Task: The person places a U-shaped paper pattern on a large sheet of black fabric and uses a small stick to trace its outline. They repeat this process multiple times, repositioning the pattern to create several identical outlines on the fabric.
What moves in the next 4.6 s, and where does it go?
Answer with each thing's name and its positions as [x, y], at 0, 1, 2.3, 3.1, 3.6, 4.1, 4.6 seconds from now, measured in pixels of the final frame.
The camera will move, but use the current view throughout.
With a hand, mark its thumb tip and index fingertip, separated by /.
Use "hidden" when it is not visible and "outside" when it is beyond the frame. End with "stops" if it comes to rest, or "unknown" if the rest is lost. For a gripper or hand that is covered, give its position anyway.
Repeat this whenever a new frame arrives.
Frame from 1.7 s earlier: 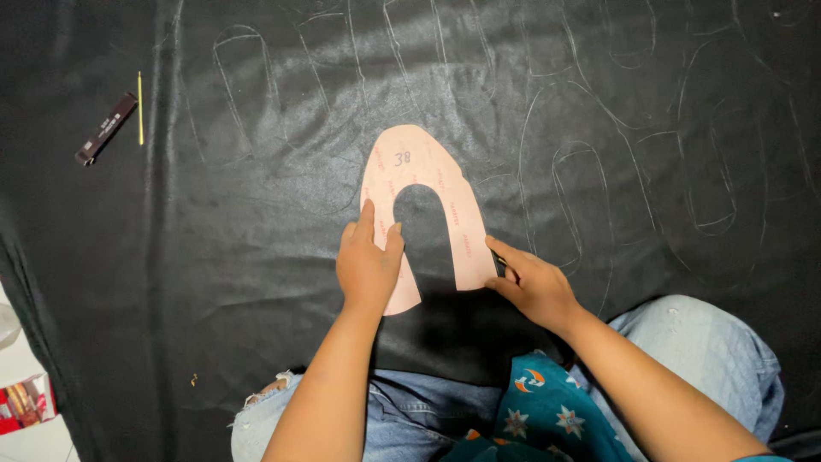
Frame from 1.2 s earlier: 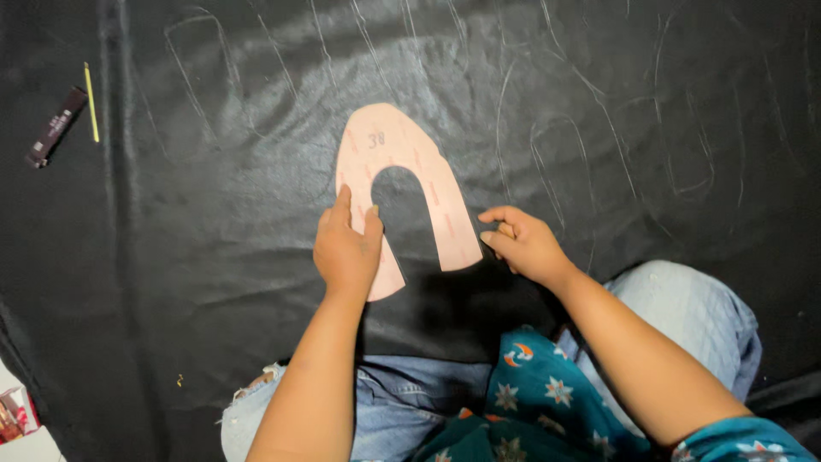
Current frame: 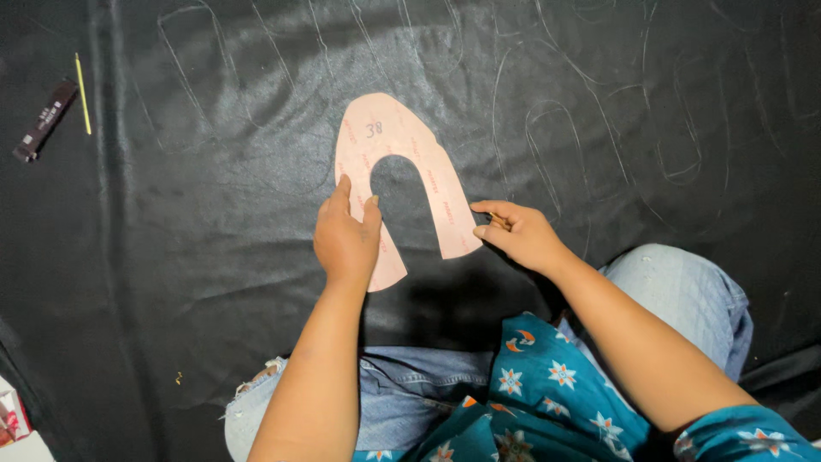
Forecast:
pink U-shaped paper pattern: [384, 142] [372, 120] [362, 122] [147, 106] outside [105, 164] [168, 182]
small tracing stick: [498, 219] [383, 70] [419, 106] [484, 194] [454, 187] [453, 179] [320, 161]
left hand: [374, 202]/[343, 178] [362, 179]/[334, 156] [353, 182]/[325, 158] [174, 180]/[121, 162] [22, 208]/[21, 196] [33, 186]/[9, 178] [68, 173]/[66, 177]
right hand: [479, 231]/[475, 210] [390, 66]/[386, 66] [414, 109]/[411, 108] [474, 203]/[469, 219] [447, 195]/[443, 208] [446, 187]/[442, 200] [323, 163]/[310, 173]

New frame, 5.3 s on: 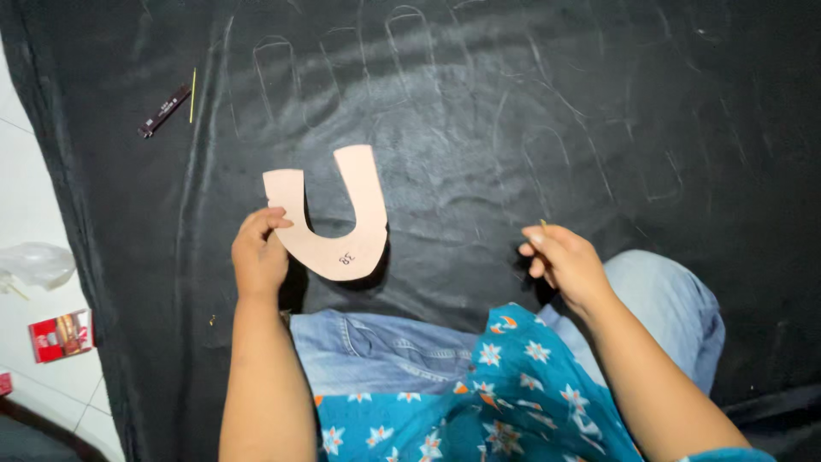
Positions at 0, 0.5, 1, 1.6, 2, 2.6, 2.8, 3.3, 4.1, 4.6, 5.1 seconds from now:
pink U-shaped paper pattern: [340, 250] [436, 312] [427, 294] [406, 276] [408, 280] [411, 284] [410, 279] [408, 283] [402, 277] [417, 269] [413, 268]
small tracing stick: [544, 226] hidden hidden hidden hidden hidden hidden hidden [421, 251] [432, 240] [437, 249]
large black fabric sheet: [449, 193] [449, 193] [449, 193] [449, 193] [449, 193] [383, 154] [371, 149] [343, 152] [319, 166] [405, 222] [405, 222]
left hand: [280, 229]/[285, 224] [356, 310]/[360, 290] [235, 310]/[212, 291] [218, 309]/[177, 286] [225, 320]/[184, 293] [148, 283]/[140, 275] [88, 261]/[52, 271] [41, 269]/[25, 266] [73, 255]/[67, 246] [178, 306]/[143, 290] [361, 292]/[335, 247]
right hand: [536, 238]/[525, 237] [457, 272]/[456, 260] [442, 283]/[462, 241] [422, 259]/[435, 223] [425, 264]/[437, 228] [427, 262]/[437, 235] [426, 257]/[437, 231] [423, 258]/[434, 230] [408, 259]/[435, 229] [417, 254]/[444, 219] [408, 265]/[459, 227]

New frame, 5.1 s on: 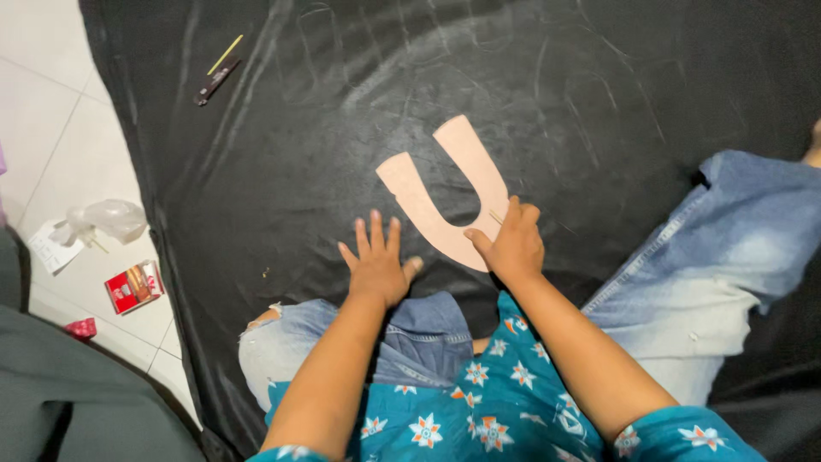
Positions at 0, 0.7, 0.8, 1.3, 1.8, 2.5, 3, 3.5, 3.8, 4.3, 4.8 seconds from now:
pink U-shaped paper pattern: [471, 237] [508, 213] [481, 225] [447, 243] [442, 239] [443, 239] [448, 240] stops
small tracing stick: [495, 217] [575, 195] [550, 199] [494, 217] [493, 220] [504, 217] stops
left hand: [419, 263]/[392, 220] [425, 277]/[421, 268] [419, 265]/[411, 249] [422, 271]/[396, 217] [413, 258]/[391, 211] [410, 251]/[394, 210] stops
right hand: [466, 234]/[517, 195] [546, 193]/[545, 199] [520, 202]/[517, 202] [479, 219]/[488, 203] [481, 219]/[486, 201] [494, 220]/[493, 200] stops

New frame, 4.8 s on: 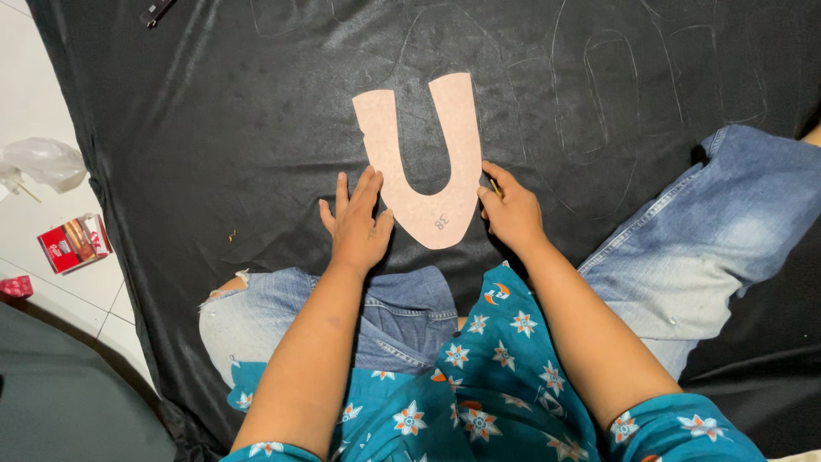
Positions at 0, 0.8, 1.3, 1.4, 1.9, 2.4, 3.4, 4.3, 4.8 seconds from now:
small tracing stick: [495, 187] [495, 186] [496, 188] [496, 187] [496, 187] [500, 187] [480, 109] hidden hidden
left hand: [390, 216]/[380, 176] [392, 216]/[381, 173] [391, 217]/[382, 175] [391, 217]/[382, 175] [393, 216]/[382, 174] [391, 216]/[380, 174] [388, 160]/[374, 120] stops
right hand: [482, 192]/[484, 165] [482, 190]/[484, 164] [482, 193]/[484, 165] [482, 193]/[484, 165] [484, 193]/[485, 166] [487, 194]/[497, 163] [467, 129]/[475, 97] [472, 217]/[437, 205] [472, 131]/[432, 130]

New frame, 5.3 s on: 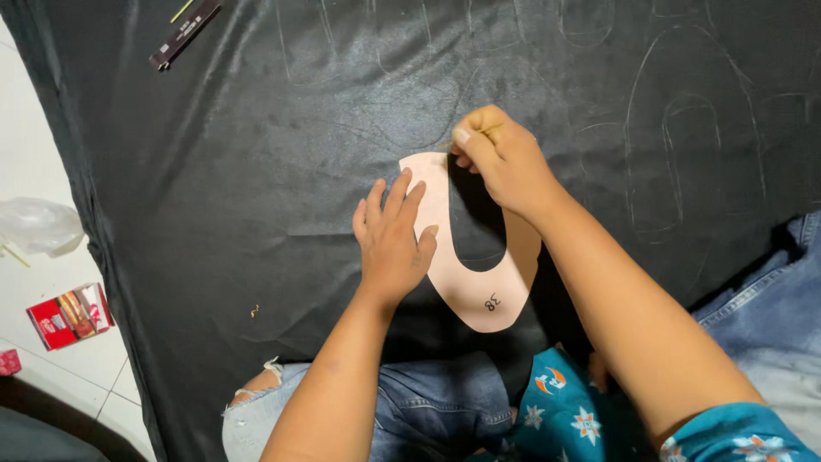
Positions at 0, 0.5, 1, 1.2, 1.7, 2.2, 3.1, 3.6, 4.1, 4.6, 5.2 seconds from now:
small tracing stick: [457, 141] [415, 155] [436, 151] [417, 156] [416, 157] [454, 153] [465, 158] [456, 222] [454, 224] [465, 256] [464, 188]
left hand: [432, 234]/[421, 186] [436, 233]/[418, 180] [437, 232]/[419, 180] [436, 232]/[418, 180] [437, 232]/[418, 179] [435, 232]/[433, 183] [435, 232]/[435, 185] [439, 237]/[433, 185] [440, 238]/[434, 186] stops
right hand: [463, 131]/[459, 138] [428, 150]/[423, 150] [437, 151]/[438, 152] [426, 157]/[421, 157] [424, 160]/[423, 158] [459, 152]/[457, 152] [468, 161]/[465, 156] [462, 227]/[461, 224] [460, 231]/[456, 224] [478, 261]/[469, 254] [467, 187]/[463, 184]

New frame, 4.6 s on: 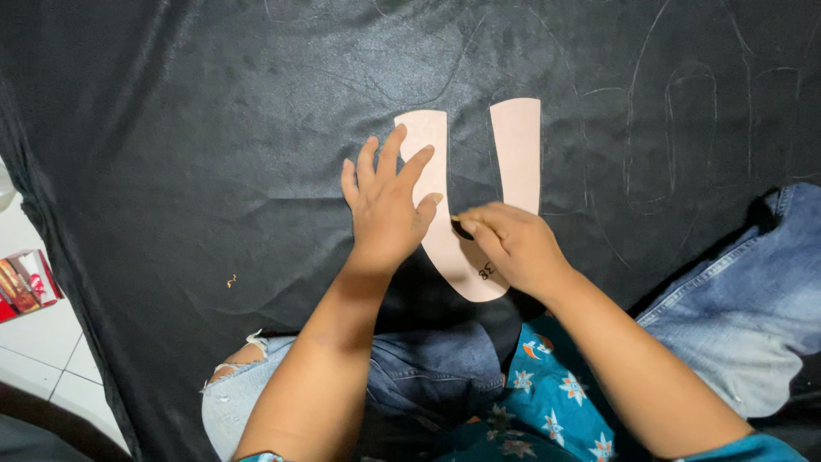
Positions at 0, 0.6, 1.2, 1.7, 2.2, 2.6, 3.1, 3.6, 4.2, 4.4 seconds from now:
small tracing stick: [459, 219] [462, 147] [466, 238] [493, 242] [513, 237] [519, 236] [468, 237] [485, 248] [518, 211] [533, 174]
left hand: [436, 203]/[431, 152] [437, 204]/[432, 151] [444, 244]/[428, 149] stops
right hand: [473, 225]/[463, 218] [465, 147]/[461, 144] [483, 247]/[474, 239] [502, 246]/[496, 242] [515, 238]/[512, 234] [518, 238]/[515, 235] [475, 243]/[469, 237] [487, 252]/[479, 246] [523, 213]/[522, 210] [523, 173]/[520, 169]

